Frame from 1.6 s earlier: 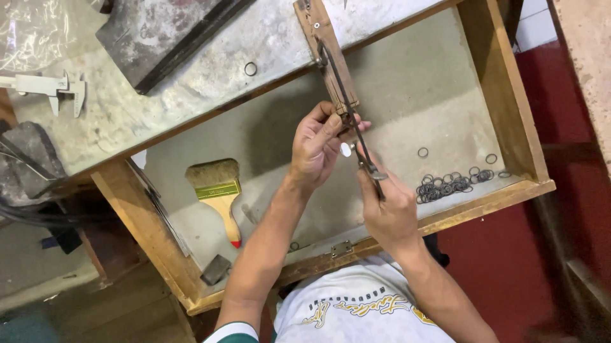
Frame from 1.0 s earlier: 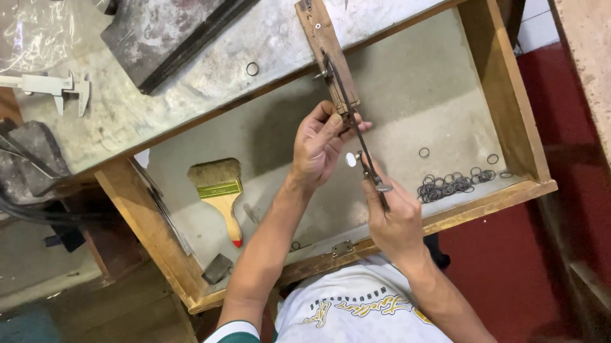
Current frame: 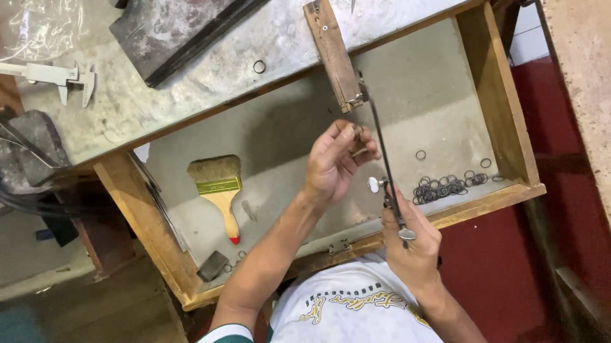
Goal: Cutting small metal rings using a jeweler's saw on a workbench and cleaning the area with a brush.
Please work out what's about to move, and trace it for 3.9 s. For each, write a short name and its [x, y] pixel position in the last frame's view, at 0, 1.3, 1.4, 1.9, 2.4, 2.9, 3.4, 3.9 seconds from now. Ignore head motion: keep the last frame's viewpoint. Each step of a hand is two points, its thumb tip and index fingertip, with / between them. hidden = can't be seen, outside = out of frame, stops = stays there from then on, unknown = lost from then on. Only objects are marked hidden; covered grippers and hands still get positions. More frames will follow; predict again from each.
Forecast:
jeweler's saw: [385, 162] [505, 152] [503, 153] [478, 154] [484, 161] stops
small dark metal ring: [357, 131] [278, 223] [273, 229] [265, 191] [262, 190] [287, 190] [333, 217] [346, 212]
small dark metal ring: [291, 244] [291, 244] [291, 244] [291, 244] [304, 230] [323, 208] [352, 211] [348, 211]
left hand: [350, 133]/[350, 135] [264, 241]/[262, 241] [272, 231]/[270, 230] [268, 197]/[268, 195] [257, 195]/[261, 189] [281, 196]/[287, 188] [334, 225]/[333, 219] [343, 217]/[343, 212]
right hand: [387, 212]/[395, 187] [460, 204]/[468, 198] [452, 206]/[468, 199] [433, 200]/[453, 195] [289, 238]/[287, 240] [328, 208]/[328, 198] [353, 205]/[375, 199] [345, 213]/[360, 199]

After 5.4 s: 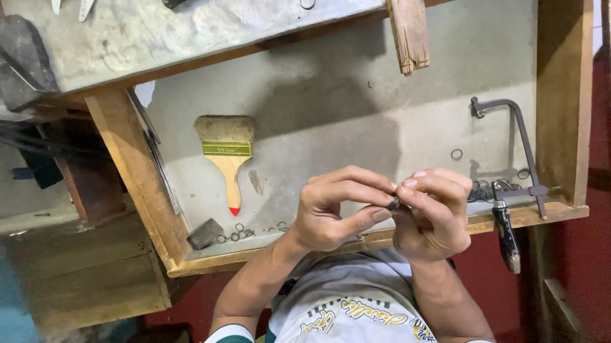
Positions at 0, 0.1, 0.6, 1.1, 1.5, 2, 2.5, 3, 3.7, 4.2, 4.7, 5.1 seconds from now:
small dark metal ring: [393, 203] [393, 204] [394, 206] [394, 206] [391, 206] [390, 206] [386, 203] [354, 176] [362, 187] [415, 175] [417, 151] [337, 134]
small dark metal ring: [396, 203] [396, 204] [396, 207] [396, 210] [394, 209] [392, 208] [389, 203] [356, 175] [365, 186] [417, 175] [421, 151] [339, 135]
left hand: [388, 210]/[389, 203] [388, 211]/[390, 205] [389, 212]/[391, 207] [389, 211]/[391, 209] [388, 212]/[390, 210] [385, 212]/[387, 210] [382, 210]/[381, 206] [345, 179]/[355, 183] [353, 190]/[362, 196] [415, 183]/[413, 182] [414, 159]/[417, 156] [332, 139]/[334, 133]
right hand: [382, 205]/[399, 188] [382, 207]/[399, 190] [389, 205]/[402, 195] [393, 200]/[399, 199] [389, 205]/[397, 200] [388, 207]/[394, 202] [387, 201]/[401, 192] [384, 199]/[410, 172] [376, 203]/[400, 174] [539, 202]/[546, 190] [543, 200]/[542, 194] [396, 120]/[397, 101]

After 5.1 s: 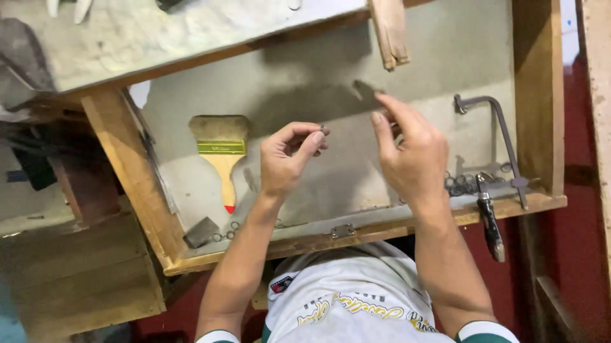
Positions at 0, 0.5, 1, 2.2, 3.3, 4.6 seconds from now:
small dark metal ring: [324, 131] [270, 134] [277, 133] [361, 206] [369, 218] [363, 215]
small dark metal ring: [325, 131] [271, 133] [278, 133] [363, 206] [369, 219] [364, 217]
small dark metal ring: [295, 4] [282, 17] [350, 138] [367, 207] [371, 219] [365, 216]
left hand: [319, 135]/[321, 130] [260, 139]/[270, 139] [266, 137]/[280, 134] [357, 212]/[360, 209] [365, 219]/[368, 218] [354, 216]/[361, 212]
right hand: [378, 115]/[379, 97] [287, 28]/[284, 21] [347, 145]/[355, 144] [356, 195]/[367, 193] [365, 205]/[372, 205] [366, 209]/[374, 207]

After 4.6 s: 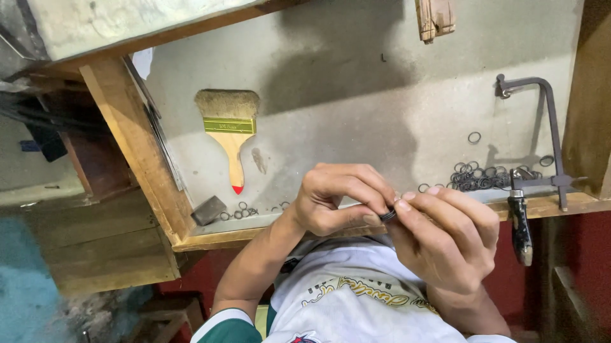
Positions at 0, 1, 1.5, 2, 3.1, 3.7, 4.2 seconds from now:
jeweler's saw: [557, 157] [557, 157] [557, 157] [557, 157] outside outside outside
small dark metal ring: [387, 215] [376, 222] [391, 209] [403, 184] hidden hidden hidden
small dark metal ring: [388, 217] [377, 223] [392, 209] [404, 185] hidden hidden hidden
small dark metal ring: [390, 218] [379, 225] [394, 210] [405, 186] hidden hidden hidden
left hand: [377, 216]/[384, 211] [367, 218]/[372, 219] [384, 212]/[385, 207] [399, 188]/[400, 186] [380, 176]/[378, 162] [384, 175]/[382, 163] [388, 173]/[385, 163]
right hand: [391, 208]/[400, 206] [380, 219]/[390, 214] [386, 207]/[402, 202] [413, 195]/[440, 184] [607, 113]/outside outside unknown

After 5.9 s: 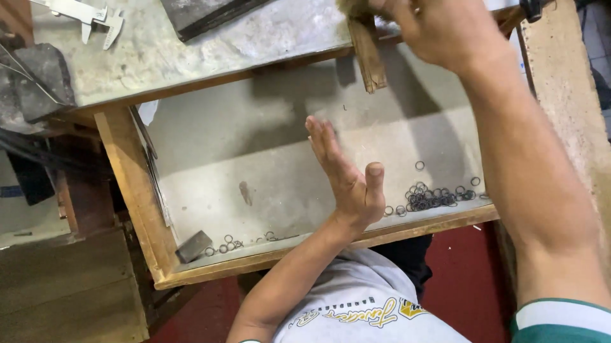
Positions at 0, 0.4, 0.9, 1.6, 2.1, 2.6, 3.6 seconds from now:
wooden brush with red tip: [368, 6] [410, 14] [430, 89] [462, 62] [426, 83] [443, 69] hidden
left hand: [373, 167]/[325, 125] [368, 167]/[325, 125] [333, 170]/[291, 133] [327, 169]/[281, 136] [327, 169]/[278, 137] [332, 163]/[287, 132] [344, 105]/[302, 62]
right hand: [383, 9]/[380, 14] [398, 47]/[406, 23] [447, 95]/[452, 82] [455, 81]/[464, 69] [439, 91]/[445, 75] [447, 82]/[456, 69] unknown

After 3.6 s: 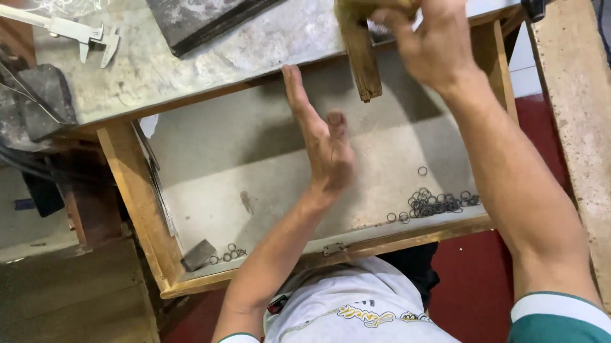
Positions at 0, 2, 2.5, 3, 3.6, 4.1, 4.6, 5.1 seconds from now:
wooden brush with red tip: hidden [329, 18] outside outside outside [292, 55] [233, 41] [141, 72]
left hand: [333, 117]/[291, 72] [329, 141]/[286, 107] [315, 155]/[274, 115] [311, 155]/[269, 116] [291, 151]/[254, 117] [288, 156]/[250, 125] [277, 166]/[238, 138] [282, 168]/[245, 142]

